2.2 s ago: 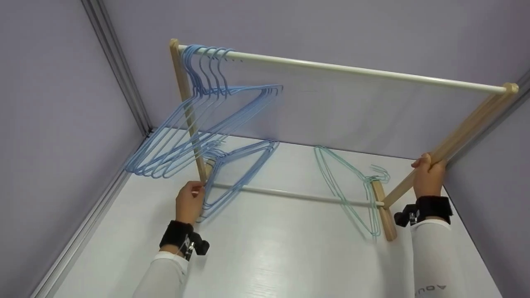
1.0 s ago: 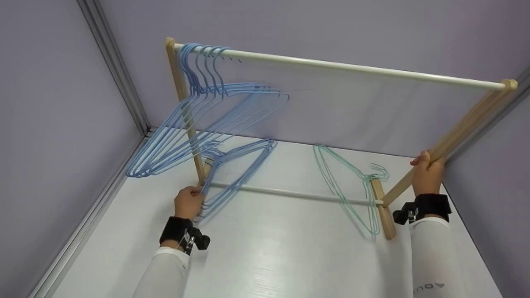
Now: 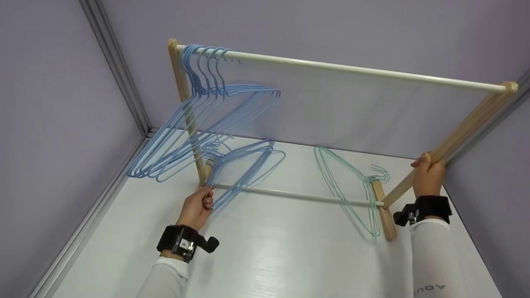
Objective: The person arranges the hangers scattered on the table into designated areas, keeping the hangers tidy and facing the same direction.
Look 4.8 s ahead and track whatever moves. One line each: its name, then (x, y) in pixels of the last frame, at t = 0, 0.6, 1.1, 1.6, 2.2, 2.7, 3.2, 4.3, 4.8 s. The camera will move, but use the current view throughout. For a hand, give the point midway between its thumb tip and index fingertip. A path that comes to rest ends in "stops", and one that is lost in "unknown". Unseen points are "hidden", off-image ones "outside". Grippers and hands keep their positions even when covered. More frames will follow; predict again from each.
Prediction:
blue wire hanger: (238, 168) (248, 167) (258, 166) (277, 166) (284, 145) (269, 124) (257, 114) (233, 114) (235, 115)
left hand: (214, 186) (224, 185) (231, 184) (237, 181) (231, 171) (219, 161) (211, 156) (197, 160) (194, 163)

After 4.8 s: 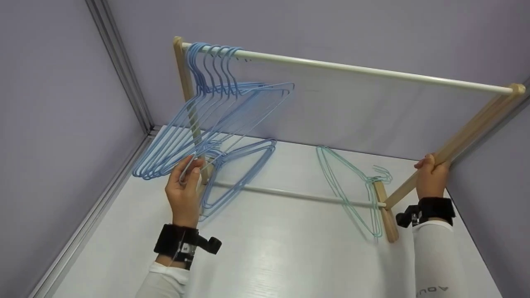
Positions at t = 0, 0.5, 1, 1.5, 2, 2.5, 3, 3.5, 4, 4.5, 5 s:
blue wire hanger: hidden hidden hidden hidden hidden hidden (234, 167) (234, 166) (240, 165) (256, 165) (278, 169)
left hand: (197, 161) (200, 167) (198, 171) (205, 177) (210, 177) (214, 179) (208, 181) (211, 179) (220, 175) (237, 179) (254, 181)

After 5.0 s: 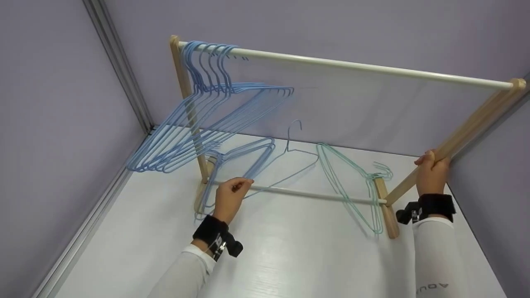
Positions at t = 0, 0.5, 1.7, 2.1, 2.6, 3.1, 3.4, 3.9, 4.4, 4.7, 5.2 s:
blue wire hanger: (277, 167) (300, 158) (260, 104) (247, 103) (244, 109) (241, 113) (240, 113) (240, 113) (242, 113) (240, 113) (237, 114)
left hand: (254, 180) (259, 176) (214, 145) (205, 142) (202, 144) (201, 148) (197, 149) (193, 154) (199, 162) (202, 165) (203, 168)

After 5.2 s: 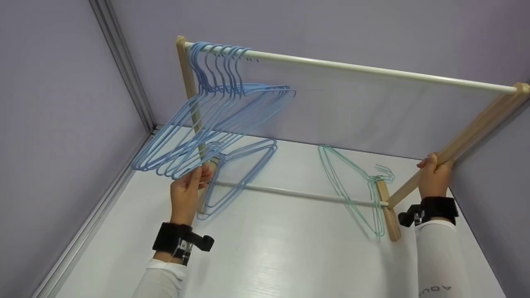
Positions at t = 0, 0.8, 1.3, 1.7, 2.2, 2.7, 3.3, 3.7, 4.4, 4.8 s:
blue wire hanger: hidden hidden hidden hidden (234, 166) (236, 167) (250, 166) (264, 170) (303, 177) (301, 150)
left hand: (207, 168) (212, 178) (210, 189) (209, 189) (215, 186) (219, 178) (233, 182) (240, 187) (259, 185) (251, 172)

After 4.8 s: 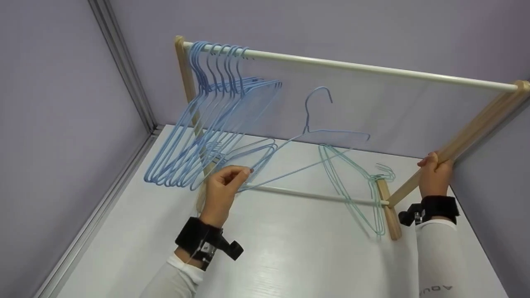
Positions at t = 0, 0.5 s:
blue wire hanger: (301, 149) (285, 124)
left hand: (251, 171) (236, 157)

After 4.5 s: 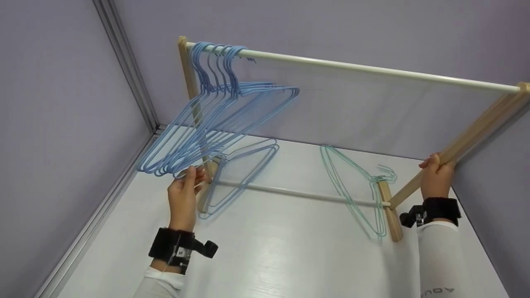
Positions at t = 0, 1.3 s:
left hand: (201, 167) (210, 192)

